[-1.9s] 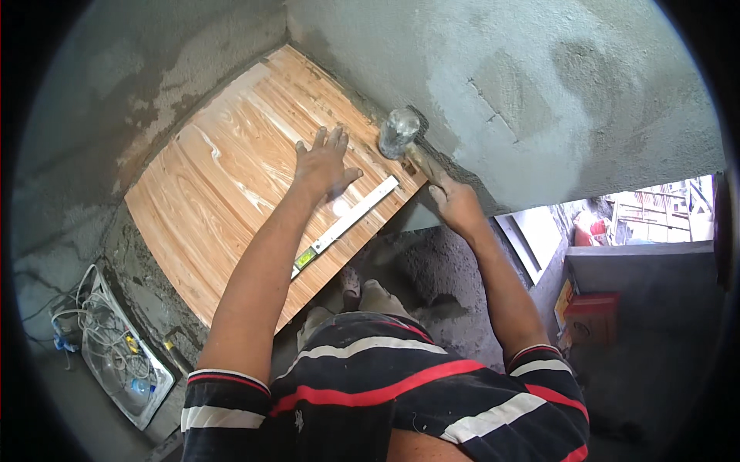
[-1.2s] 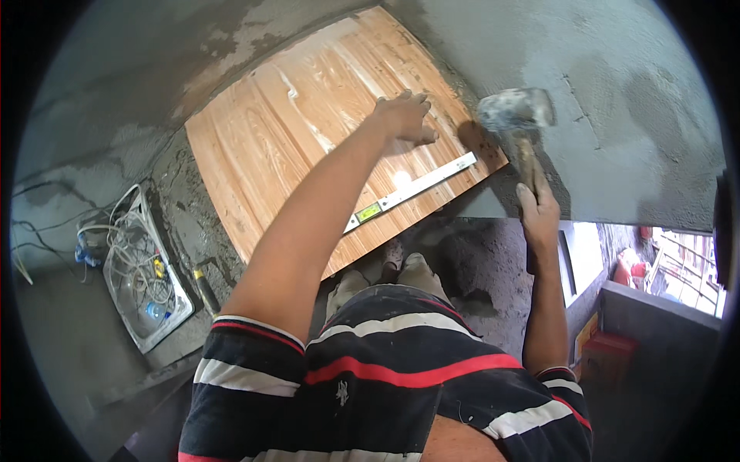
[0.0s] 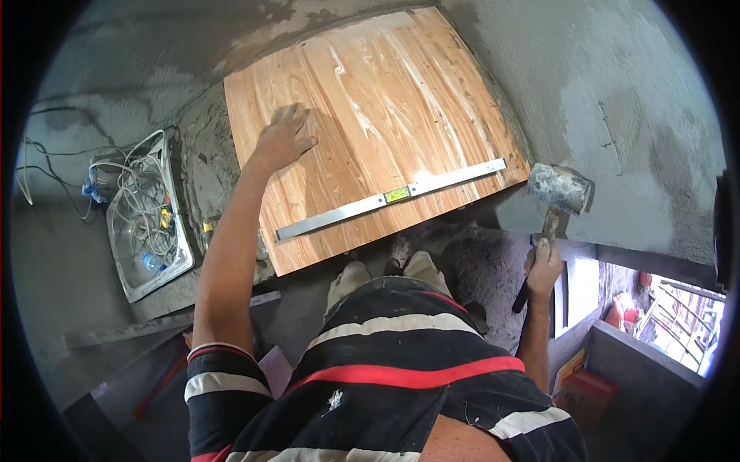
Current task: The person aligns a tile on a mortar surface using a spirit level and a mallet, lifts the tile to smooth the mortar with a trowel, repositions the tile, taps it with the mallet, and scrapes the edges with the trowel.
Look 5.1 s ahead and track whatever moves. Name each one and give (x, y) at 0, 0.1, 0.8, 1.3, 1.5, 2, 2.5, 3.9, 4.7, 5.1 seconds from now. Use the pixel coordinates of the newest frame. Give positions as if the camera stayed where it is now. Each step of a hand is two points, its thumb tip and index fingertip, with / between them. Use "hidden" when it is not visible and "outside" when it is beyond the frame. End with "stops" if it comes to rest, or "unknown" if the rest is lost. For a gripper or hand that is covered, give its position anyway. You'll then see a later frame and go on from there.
rubber mallet with wooden handle: (554, 214) (552, 216) (546, 228) (535, 160) (478, 118) (318, 89) (289, 114) (166, 243) (157, 258) (157, 258)
left hand: (313, 142)/(304, 111) (312, 145)/(304, 114) (310, 149)/(299, 120) (291, 173)/(281, 141) (285, 183)/(276, 150) (283, 184)/(275, 155) (294, 185)/(283, 158) (211, 356)/(210, 342) (181, 324)/(180, 294) (241, 330)/(249, 307)
right hand: (545, 239)/(536, 240) (543, 241)/(534, 243) (540, 252)/(532, 256) (553, 185)/(547, 177) (518, 147)/(515, 134) (359, 99)/(361, 99) (322, 110)/(327, 108) (162, 255)/(165, 254) (451, 233)/(461, 225) (437, 204)/(429, 159)

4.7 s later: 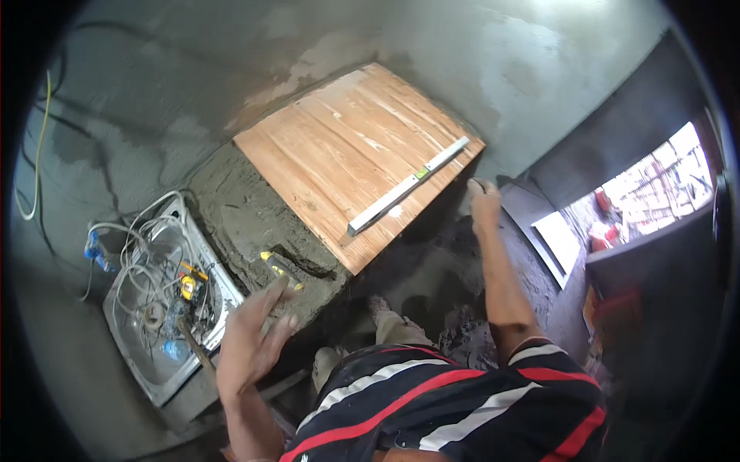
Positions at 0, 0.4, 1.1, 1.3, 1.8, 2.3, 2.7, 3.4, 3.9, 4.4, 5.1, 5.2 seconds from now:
silver spirit level: (416, 178) (417, 180) (234, 214) (171, 257) (163, 286) (160, 278) stops
trowel with yellow and black handle: (268, 258) (268, 258) (268, 258) (268, 258) (268, 258) (268, 258) (273, 257) (289, 171) (269, 158) (256, 156) (323, 238) (343, 257)
left hand: (297, 327)/(288, 290) (354, 324)/(350, 300) (311, 400)/(301, 393) (298, 427)/(288, 421) (309, 445)/(302, 439) (298, 433)/(294, 426) (281, 415)/(273, 408) (331, 439)/(332, 437) (330, 440)/(324, 435) (318, 438)/(313, 432) (308, 426)/(307, 425) (304, 421)/(302, 422)
right hand: (467, 182)/(468, 178) (443, 180)/(426, 153) (257, 210)/(254, 195) (182, 261)/(179, 254) (169, 287)/(167, 279) (233, 261)/(251, 240) (291, 266)/(303, 266) (302, 172)/(315, 175) (280, 152)/(297, 155) (269, 152)/(286, 159) (343, 236)/(363, 243) (366, 258)/(382, 265)

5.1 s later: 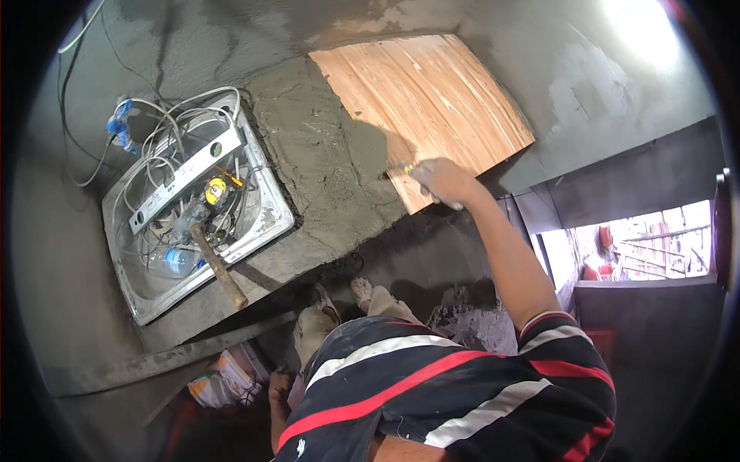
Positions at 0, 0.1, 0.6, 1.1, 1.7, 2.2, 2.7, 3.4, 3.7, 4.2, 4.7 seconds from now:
trowel with yellow and black handle: (390, 169) (407, 192) (437, 250) (421, 248) (465, 231) (507, 197) (478, 203) (407, 250) (390, 257) (375, 284) (443, 244)
left hand: (295, 373)/(293, 372) (291, 368)/(288, 368) (286, 355)/(287, 353) (296, 361)/(295, 360) (278, 342)/(278, 341) (271, 337)/(271, 338) (268, 346)/(267, 346) (256, 348)/(256, 348) (253, 356)/(252, 355) (254, 372)/(253, 370) (263, 360)/(262, 356)
right hand: (412, 172)/(424, 185) (429, 199)/(438, 210) (461, 258)/(464, 250) (444, 265)/(446, 248) (464, 252)/(463, 244) (492, 206)/(485, 212) (466, 216)/(459, 217) (396, 267)/(396, 264) (375, 273)/(379, 267) (354, 303)/(358, 294) (417, 257)/(413, 257)

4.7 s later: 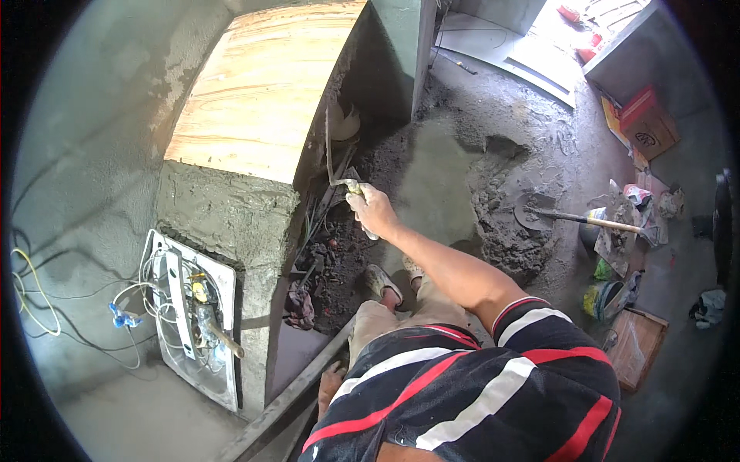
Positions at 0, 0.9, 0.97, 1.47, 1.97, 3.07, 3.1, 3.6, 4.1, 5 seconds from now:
trowel with yellow and black handle: (334, 179) (389, 156) (395, 124) (380, 48) (367, 66) (311, 156) (293, 178) (353, 115) (404, 32) (401, 54)
left hand: (343, 369)/(343, 366) (338, 353)/(335, 347) (337, 351)/(334, 345) (351, 333)/(345, 330) (361, 331)/(355, 328) (367, 342)/(366, 336) (365, 346)/(364, 341) (354, 353)/(353, 349) (362, 197)/(355, 191) (366, 159)/(363, 157)
right hand: (349, 200)/(351, 202) (405, 175)/(407, 172) (409, 143)/(411, 146) (390, 55)/(391, 63) (382, 71)/(380, 77) (341, 158)/(338, 172) (319, 183)/(318, 198) (369, 139)/(372, 143) (410, 30)/(412, 42) (416, 48)/(415, 62)

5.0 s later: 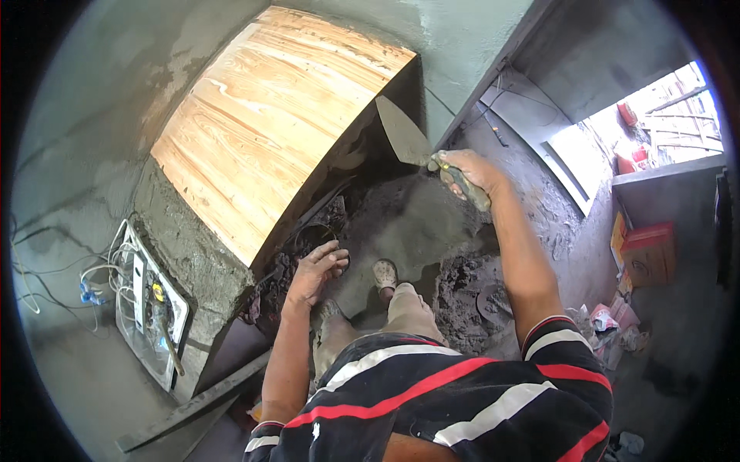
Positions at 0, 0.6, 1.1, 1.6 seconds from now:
trowel with yellow and black handle: (420, 152) (379, 213) (343, 263) (312, 306)
left hand: (333, 255)/(334, 243) (314, 247)/(322, 234) (293, 259)/(303, 241) (271, 272)/(280, 257)
right hand: (439, 154)/(431, 169) (398, 212)/(395, 226) (365, 265)/(363, 274) (331, 310)/(335, 316)

